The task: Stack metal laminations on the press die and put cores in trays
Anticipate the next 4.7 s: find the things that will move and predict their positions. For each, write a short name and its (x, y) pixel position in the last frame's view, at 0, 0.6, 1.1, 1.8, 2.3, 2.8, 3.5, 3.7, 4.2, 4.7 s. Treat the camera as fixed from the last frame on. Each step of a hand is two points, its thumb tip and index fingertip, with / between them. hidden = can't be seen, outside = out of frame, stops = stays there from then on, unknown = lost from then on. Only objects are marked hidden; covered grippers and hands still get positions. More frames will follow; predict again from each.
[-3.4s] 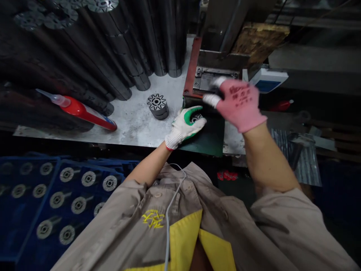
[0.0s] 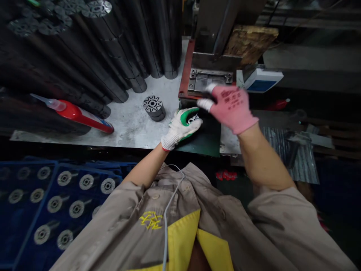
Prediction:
slotted metal rotor core: (192, 120) (195, 124) (194, 121) (196, 122) (194, 122) (196, 125) (201, 129) (193, 133) (196, 132) (198, 132)
right hand: (197, 103)/(202, 98) (202, 119)/(198, 118) (199, 113)/(198, 110) (203, 122)/(199, 120) (197, 122)/(194, 120) (205, 133)/(202, 128) (187, 141)/(193, 116) (190, 143)/(193, 122) (215, 128)/(214, 121) (216, 128)/(215, 122)

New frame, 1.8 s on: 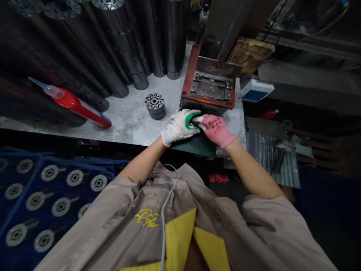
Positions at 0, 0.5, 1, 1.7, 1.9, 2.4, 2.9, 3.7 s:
slotted metal rotor core: (195, 123) (194, 122) (196, 125) (200, 129) (191, 133) (195, 132) (196, 132) (201, 135)
right hand: (202, 123)/(198, 122) (196, 123)/(193, 121) (203, 134)/(200, 129) (186, 140)/(193, 117) (188, 143)/(191, 123) (213, 130)/(212, 124) (213, 131)/(212, 125) unknown

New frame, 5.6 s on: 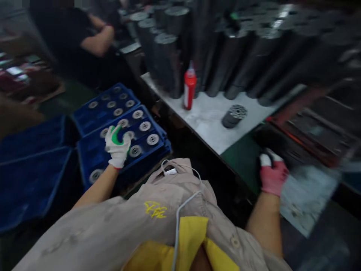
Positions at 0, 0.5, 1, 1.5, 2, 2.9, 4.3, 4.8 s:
slotted metal rotor core: (237, 113) (240, 114) (256, 149) (258, 148) (258, 149) (256, 147) (260, 146) (261, 155)
small gray metal insert: (320, 129) (320, 129) (320, 129) (320, 129) (271, 148) hidden hidden hidden
left hand: (124, 136)/(118, 130) (243, 121)/(251, 105) (258, 159)/(272, 144) (265, 161)/(269, 140) (264, 161)/(269, 142) (265, 159)/(270, 141) (266, 160)/(272, 141) (257, 156)/(270, 150)
right hand: (265, 156)/(264, 152) (267, 154)/(262, 149) (289, 158)/(283, 152) (297, 127)/(312, 132) (278, 145)/(273, 145) unknown

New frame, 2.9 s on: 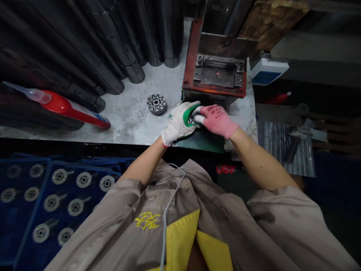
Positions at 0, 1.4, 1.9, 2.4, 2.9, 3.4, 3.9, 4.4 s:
slotted metal rotor core: (193, 118) (193, 117) (201, 121) (195, 115) stops
left hand: (204, 125)/(198, 104) (205, 127)/(199, 104) (199, 125)/(203, 112) (205, 121)/(199, 106) stops

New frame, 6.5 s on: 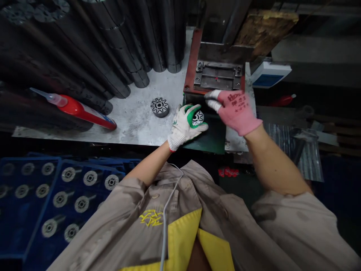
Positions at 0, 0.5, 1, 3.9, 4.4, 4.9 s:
left hand: (208, 124)/(199, 106) (207, 126)/(199, 107) (202, 125)/(203, 110) (199, 127)/(199, 111) (204, 130)/(201, 109) (205, 126)/(202, 107)
right hand: (208, 100)/(205, 99) (210, 85)/(219, 79) (200, 120)/(198, 122) unknown

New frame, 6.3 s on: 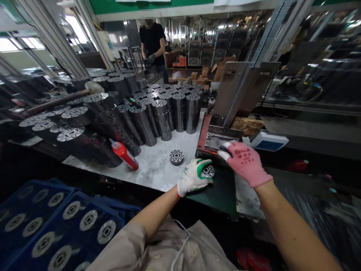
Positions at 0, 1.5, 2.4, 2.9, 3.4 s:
left hand: (213, 183)/(210, 161) (214, 174)/(212, 162) (215, 181)/(209, 161) (214, 181)/(212, 162) (213, 173)/(211, 161)
right hand: (220, 153)/(221, 150) (213, 160)/(215, 154) (215, 152)/(219, 148) (211, 170)/(210, 169) (213, 154)/(219, 149)

